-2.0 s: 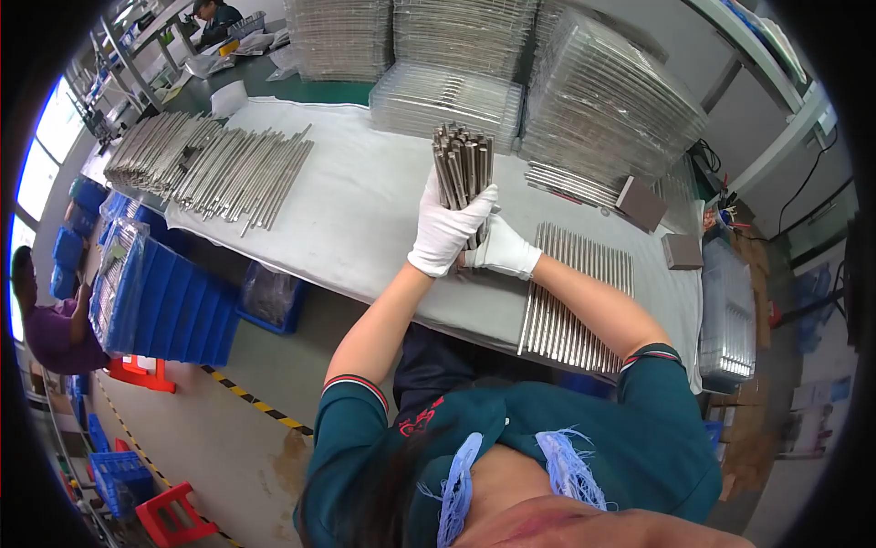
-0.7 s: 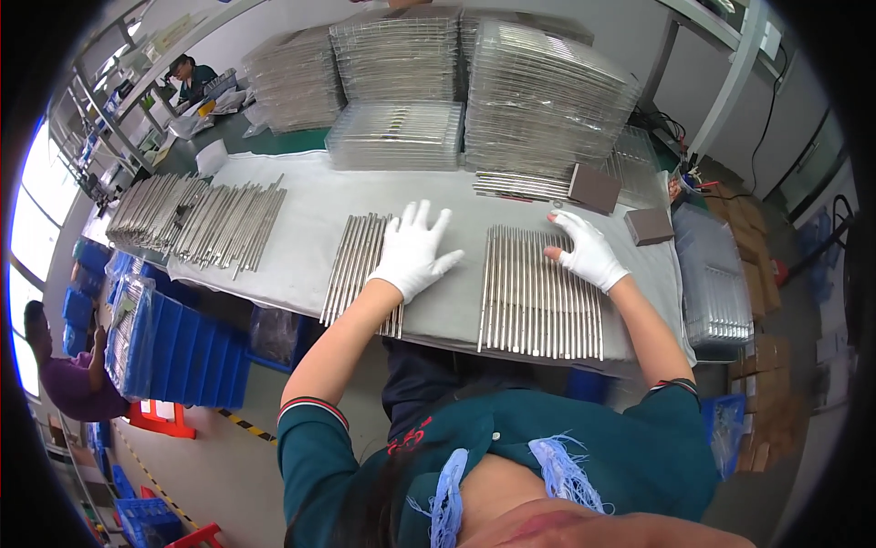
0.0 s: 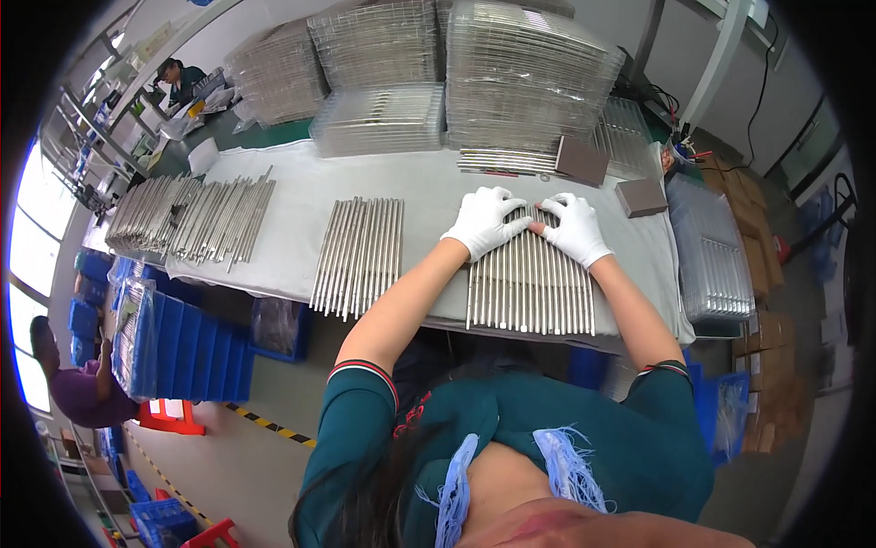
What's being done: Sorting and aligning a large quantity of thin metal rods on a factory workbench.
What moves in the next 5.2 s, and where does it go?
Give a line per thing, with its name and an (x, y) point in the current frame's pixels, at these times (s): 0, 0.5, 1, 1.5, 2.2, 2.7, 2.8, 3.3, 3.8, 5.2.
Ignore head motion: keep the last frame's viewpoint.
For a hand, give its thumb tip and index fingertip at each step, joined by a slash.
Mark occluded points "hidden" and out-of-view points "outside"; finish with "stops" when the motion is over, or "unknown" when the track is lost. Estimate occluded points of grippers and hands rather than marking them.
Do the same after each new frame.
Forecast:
bunch of thin metal rods: (531, 274) (529, 299) (530, 294) (536, 289) (518, 182) (504, 208) (492, 215) (494, 234) (493, 215) (460, 270)
left hand: (527, 221)/(521, 203) (526, 245)/(519, 222) (472, 307)/(500, 282) (551, 328)/(573, 325) (541, 162)/(531, 136) (518, 195)/(509, 171) (513, 216)/(499, 182) (524, 256)/(492, 197) (524, 220)/(502, 194) (496, 258)/(491, 214)
right hand: (532, 226)/(543, 205) (533, 248)/(543, 225) (591, 324)/(573, 283) (578, 313)/(557, 281) (505, 194)/(511, 176) (493, 229)/(493, 202) (475, 253)/(480, 221) (479, 294)/(461, 240) (472, 278)/(462, 241) (465, 306)/(476, 327)

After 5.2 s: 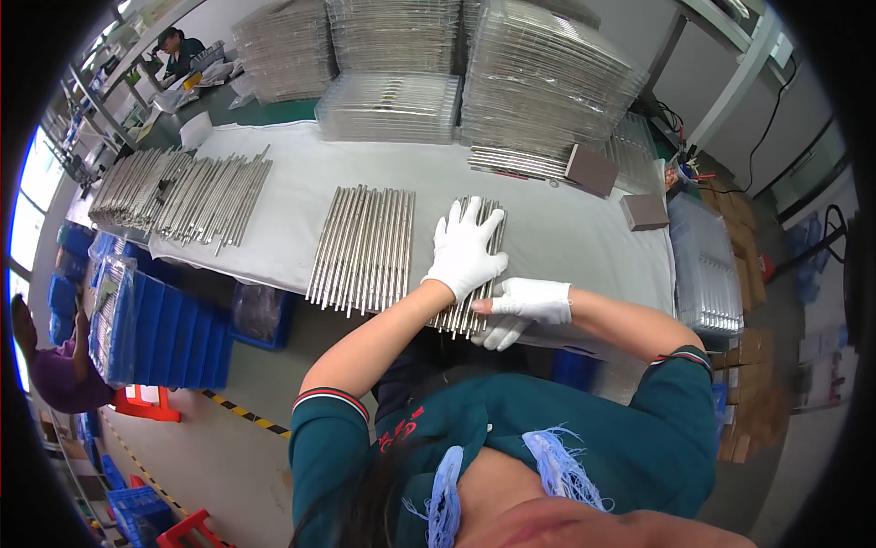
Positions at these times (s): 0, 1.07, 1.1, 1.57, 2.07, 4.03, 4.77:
bunch of thin metal rods: (469, 269) (477, 265) (477, 266) (479, 265) (479, 264) (521, 277) (499, 270)
left hand: (501, 257)/(499, 212) (342, 215)/(328, 195) (343, 216)/(329, 195) (342, 216)/(331, 197) (342, 215)/(332, 196) (317, 209)/(309, 202) (355, 215)/(337, 196)
right hand: (473, 305)/(478, 326) (453, 299)/(429, 258) (452, 301)/(428, 261) (456, 304)/(432, 262) (460, 301)/(434, 249) (540, 321)/(517, 281) (468, 309)/(439, 267)

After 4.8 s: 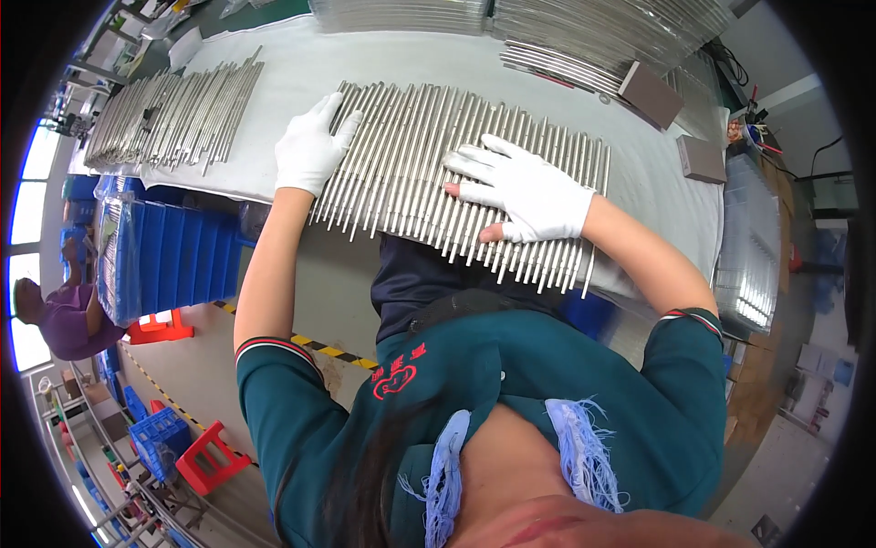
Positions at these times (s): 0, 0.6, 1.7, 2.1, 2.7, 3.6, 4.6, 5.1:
bunch of thin metal rods: (386, 160) (434, 172) (423, 165) (413, 168) (411, 159) (424, 165) stops
bunch of thin metal rods: (527, 196) (573, 209) (538, 199) (538, 199) (551, 201) (567, 210) stops
left hand: (357, 117)/(337, 96) (407, 129)/(375, 104) (415, 261)/(408, 168) (437, 265)/(448, 178) (499, 285)/(526, 210) (583, 315)/(618, 277) (610, 317)/(637, 291) unknown
right hand: (485, 237)/(455, 182) (585, 279)/(557, 220) (429, 14)/(369, 54) (476, 19)/(411, 50) (546, 37)/(485, 53) (620, 87)/(552, 83) (660, 114)/(596, 97) (660, 122)/(591, 101)

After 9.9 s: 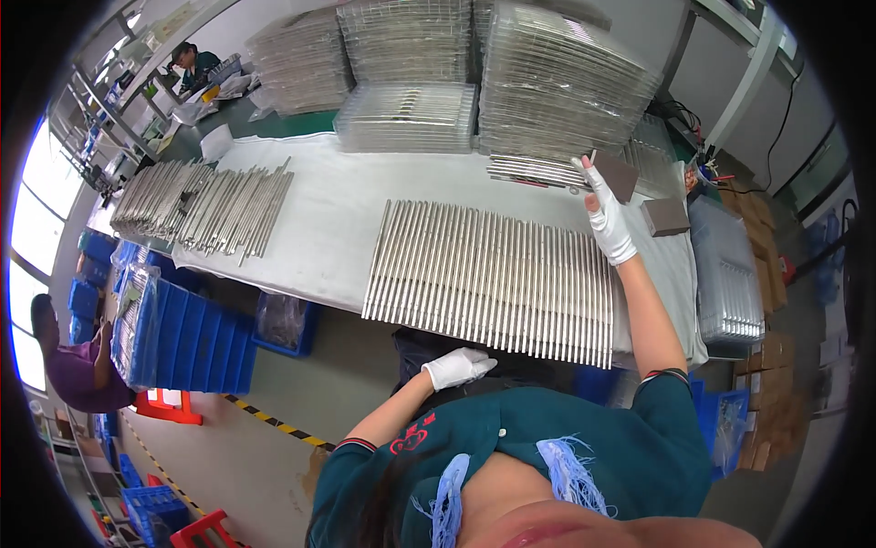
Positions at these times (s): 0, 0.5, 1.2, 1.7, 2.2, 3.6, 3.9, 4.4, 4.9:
left hand: (495, 367)/(485, 369) (452, 339)/(453, 344) (442, 311)/(434, 289) (441, 321)/(432, 297) stops
right hand: (585, 199)/(584, 158) (577, 209)/(584, 172) (601, 194)/(605, 170) (601, 194)/(605, 170) (599, 194)/(599, 175) stops

